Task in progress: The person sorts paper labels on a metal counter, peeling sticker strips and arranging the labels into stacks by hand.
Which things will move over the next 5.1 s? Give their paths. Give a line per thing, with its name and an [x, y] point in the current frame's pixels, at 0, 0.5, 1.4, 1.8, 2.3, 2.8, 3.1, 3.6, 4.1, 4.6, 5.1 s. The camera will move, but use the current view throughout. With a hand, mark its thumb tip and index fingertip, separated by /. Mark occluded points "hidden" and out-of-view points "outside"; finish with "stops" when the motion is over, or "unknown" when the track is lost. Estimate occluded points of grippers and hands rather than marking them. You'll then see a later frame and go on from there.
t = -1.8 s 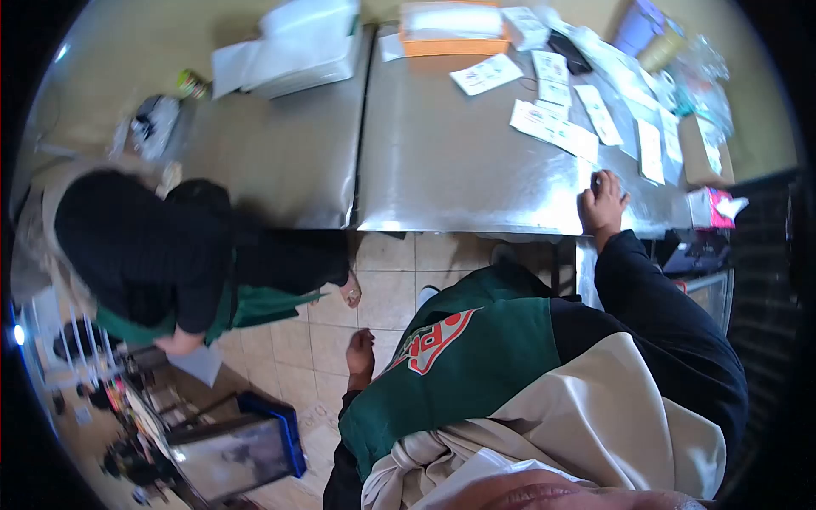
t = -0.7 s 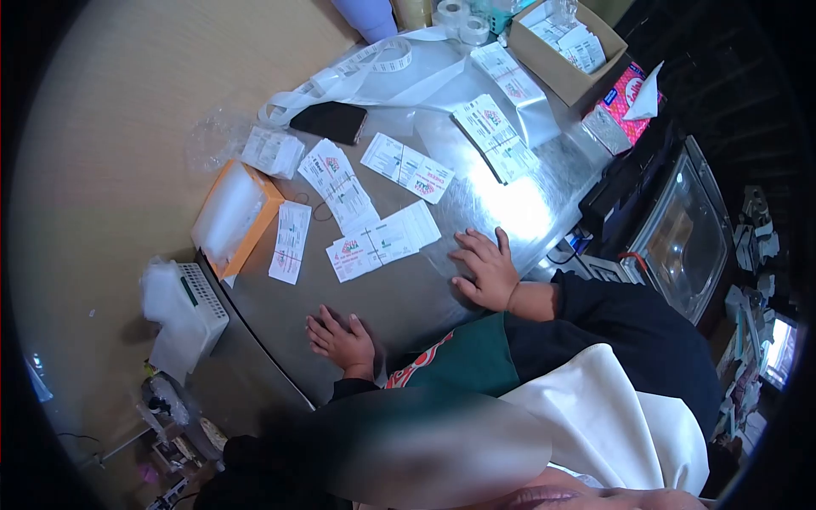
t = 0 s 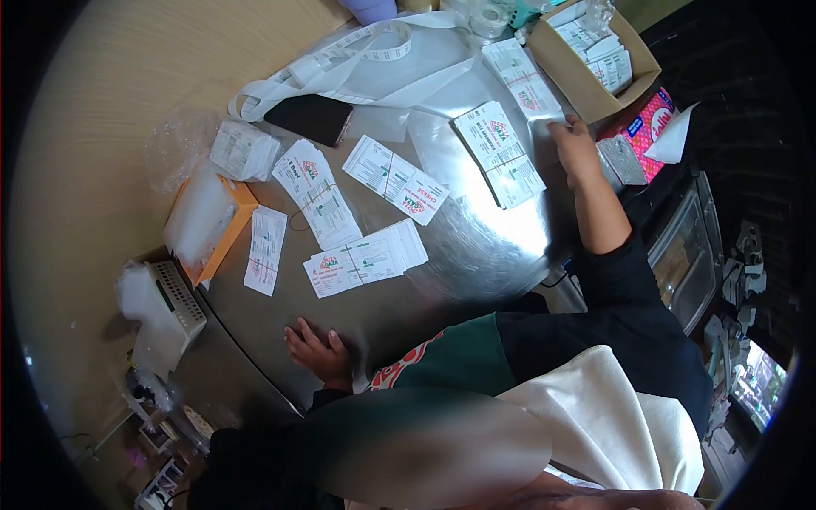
thick bundle of printed labels: [520, 78] [520, 78] [513, 65] [534, 62] [622, 77] [588, 36] [588, 39] [633, 46] [495, 321] [370, 443] [373, 410]
thin stack of printed labels: hidden hidden hidden hidden hidden hidden hidden hidden hidden [333, 402] [320, 386]
clear plastic sheet: [541, 125] [507, 95] [507, 102] stops
left hand: [331, 332]/[299, 321] [333, 331]/[299, 321] [331, 332]/[299, 322] [331, 334]/[300, 323] [331, 334]/[298, 325] [331, 336]/[298, 325] [330, 336]/[299, 324] [330, 336]/[298, 326] [332, 333]/[299, 325] [331, 416]/[321, 396] [305, 385]/[303, 373]
right hand: [553, 120]/[565, 118] [520, 91]/[514, 91] [512, 94]/[548, 73] [527, 91]/[556, 78] [602, 96]/[613, 91] [611, 72]/[603, 54] [620, 79]/[612, 66] [650, 57]/[657, 52] [570, 318]/[453, 264] [358, 448]/[333, 421] [371, 420]/[351, 395]

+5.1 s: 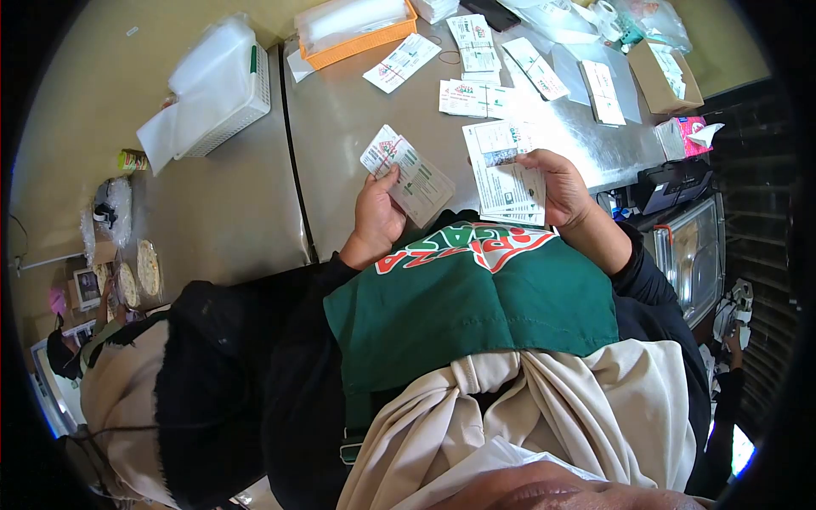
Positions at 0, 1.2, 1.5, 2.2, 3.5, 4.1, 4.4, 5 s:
thick bundle of printed labels: [505, 172] [537, 120] [536, 113] [623, 66] hidden hidden hidden hidden
thin stack of printed labels: [408, 176] [481, 117] [491, 121] [412, 160] [407, 157] [405, 163] [418, 174] [442, 177]
red rubber band: [388, 156] [453, 107] [459, 112] hidden [402, 146] [410, 145] [413, 156] [424, 163]
left hand: [394, 164]/[397, 153] [457, 98]/[473, 99] [470, 110]/[477, 107] [397, 148]/[394, 147] [396, 149]/[383, 157] [394, 155]/[382, 159] [398, 160]/[382, 153] [388, 160]/[384, 158]
right hand: [524, 155]/[492, 145] [542, 113]/[519, 109] [528, 111]/[508, 111] [639, 85]/[636, 71] [485, 127]/[477, 115] [428, 180]/[422, 165] [454, 179]/[437, 162] [470, 185]/[457, 163]

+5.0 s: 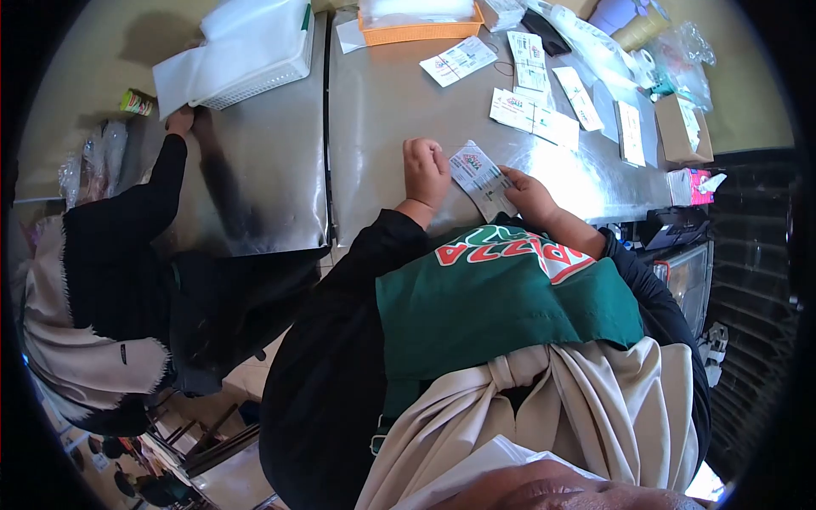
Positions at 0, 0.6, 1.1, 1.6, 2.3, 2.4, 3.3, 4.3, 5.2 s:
long white sticker strip: [589, 46] [589, 46] [589, 46] [591, 42] [594, 55] [590, 68] [533, 125] [529, 150] [531, 154]
red rubber band: [467, 163] [441, 136] stops
left hand: [438, 151]/[435, 148] [439, 134]/[430, 122] [455, 175]/[447, 169] [454, 182]/[442, 173] [455, 181]/[445, 172] [458, 178]/[449, 171] [513, 173]/[513, 172] [481, 180]/[476, 178] [476, 190]/[463, 180]
right hand: [509, 194]/[498, 170] [519, 185]/[506, 160] [550, 139]/[541, 128] [586, 75]/[591, 59] [622, 92]/[613, 83] [615, 110]/[605, 99] [570, 165]/[562, 171] [570, 170]/[561, 182] [566, 180]/[561, 197]

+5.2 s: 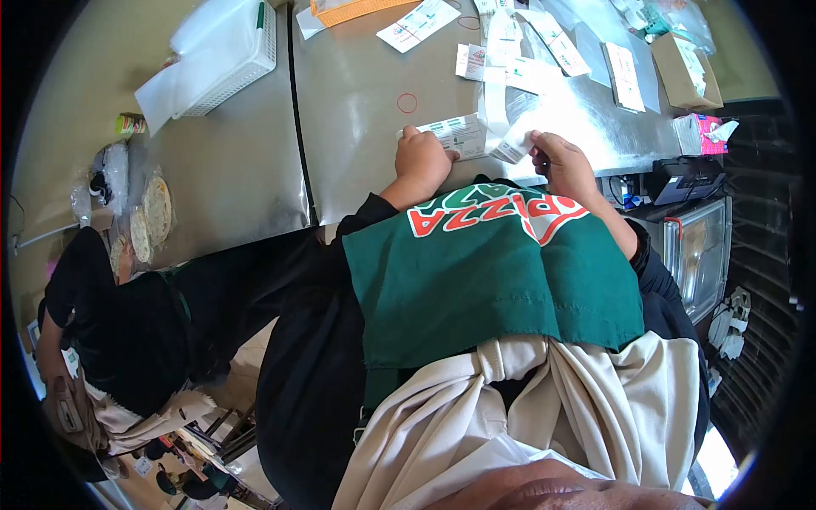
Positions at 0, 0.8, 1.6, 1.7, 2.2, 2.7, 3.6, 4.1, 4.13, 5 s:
long white sticker strip: [497, 108] [515, 100] [566, 106] [571, 104] [540, 115] [542, 116] [554, 114] stops
single printed paper label: [451, 136] [444, 136] [451, 95] [451, 92] [449, 84] stops
left hand: [447, 153]/[433, 145] [414, 139]/[402, 131] [422, 88]/[416, 87] [420, 87]/[411, 81] [506, 157]/[506, 142] [494, 147]/[489, 140] [442, 151]/[438, 150] [442, 148]/[436, 145] [442, 148]/[436, 145] [413, 153]/[402, 134]
right hand: [538, 132]/[533, 152] [542, 133]/[533, 148] [538, 137]/[532, 156] [538, 137]/[531, 152] [531, 133]/[527, 145] [528, 132]/[522, 145] [527, 153]/[533, 156] stops

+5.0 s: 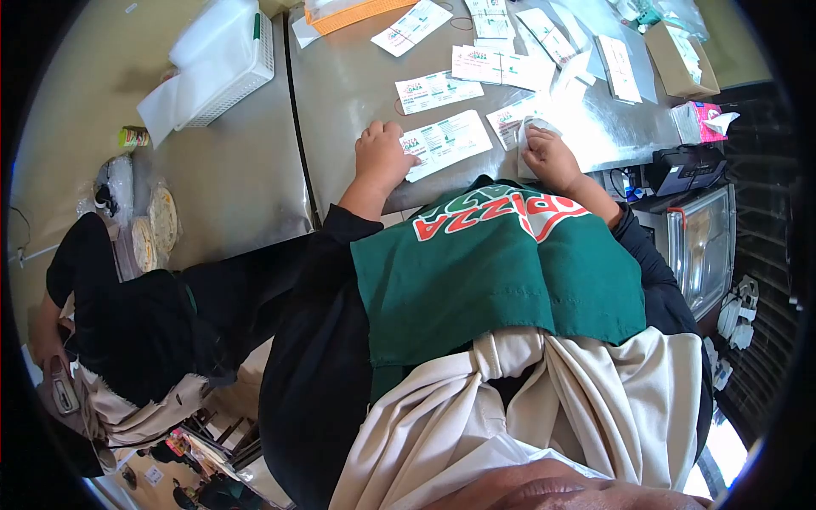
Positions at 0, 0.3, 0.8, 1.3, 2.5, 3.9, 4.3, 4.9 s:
long white sticker strip: [551, 108] [552, 103] [558, 98] [572, 109] [572, 114] [526, 116] [524, 119] [530, 115]
single printed paper label: [445, 143] [434, 130] [438, 94] [443, 97] stops
left hand: [412, 155]/[399, 136] [405, 138]/[397, 133] [402, 88]/[392, 84] [517, 139]/[500, 110] [512, 132]/[504, 110] [487, 166]/[488, 154] [452, 131]/[450, 131] [447, 141]/[443, 144]
right hand: [527, 152]/[531, 152] [526, 152]/[530, 151] [525, 157]/[527, 152] [590, 146]/[577, 143] [619, 135]/[606, 126] [512, 130]/[504, 138] [514, 127]/[507, 132] [493, 147]/[488, 145]

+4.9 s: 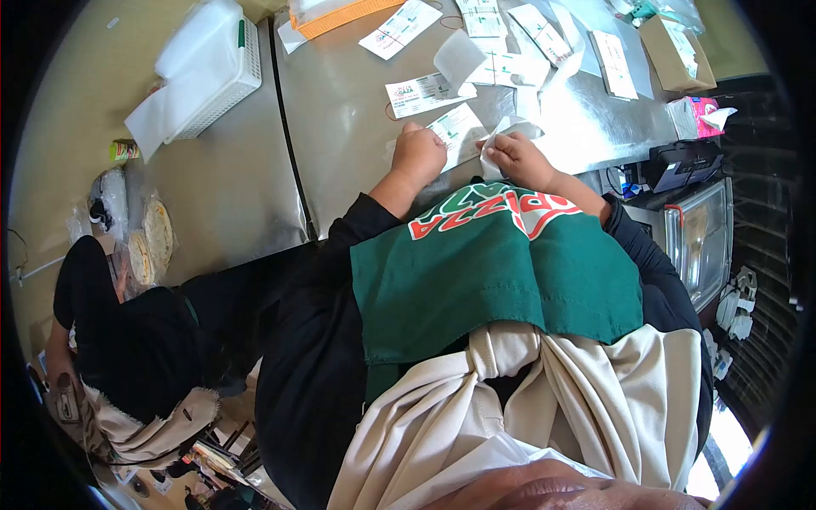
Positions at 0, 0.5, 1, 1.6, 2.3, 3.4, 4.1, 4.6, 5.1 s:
single printed paper label: [454, 134] [454, 134] [444, 142] [435, 134] [390, 90] [424, 86] stops
left hand: [441, 146]/[437, 149] [443, 147]/[436, 142] [422, 168]/[402, 144] [403, 144]/[397, 143] [344, 88]/[352, 87] [448, 107]/[447, 99] [483, 151]/[476, 127] [486, 162]/[484, 151] [441, 150]/[439, 149]
right hand: [488, 152]/[483, 149] [488, 152]/[484, 151] [496, 144]/[499, 147] [486, 161]/[484, 159] [484, 164]/[480, 159] [485, 157]/[481, 157] [514, 116]/[507, 127] [501, 139]/[502, 158] [491, 150]/[508, 157]

